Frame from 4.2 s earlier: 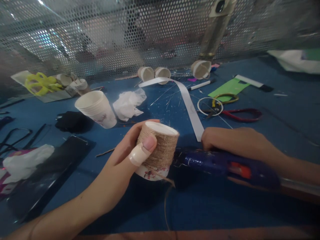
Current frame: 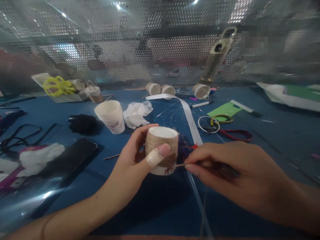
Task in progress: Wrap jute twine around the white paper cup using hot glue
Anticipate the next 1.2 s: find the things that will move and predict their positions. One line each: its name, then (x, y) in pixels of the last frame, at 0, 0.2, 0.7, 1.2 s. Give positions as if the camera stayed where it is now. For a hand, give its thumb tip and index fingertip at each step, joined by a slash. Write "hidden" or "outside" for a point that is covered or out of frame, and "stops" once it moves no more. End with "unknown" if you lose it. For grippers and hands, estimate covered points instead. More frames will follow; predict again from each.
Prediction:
twine-wrapped paper cup: (162, 151) (165, 155) (167, 156) (170, 158)
jute twine strand: (183, 165) (186, 165) (188, 162) (190, 165)
left hand: (171, 140)/(161, 128) (171, 139)/(162, 131) (169, 137)/(161, 135) (170, 141)/(163, 137)
right hand: (187, 164)/(188, 172) (189, 162)/(193, 171) (190, 161)/(195, 169) (191, 162)/(202, 172)

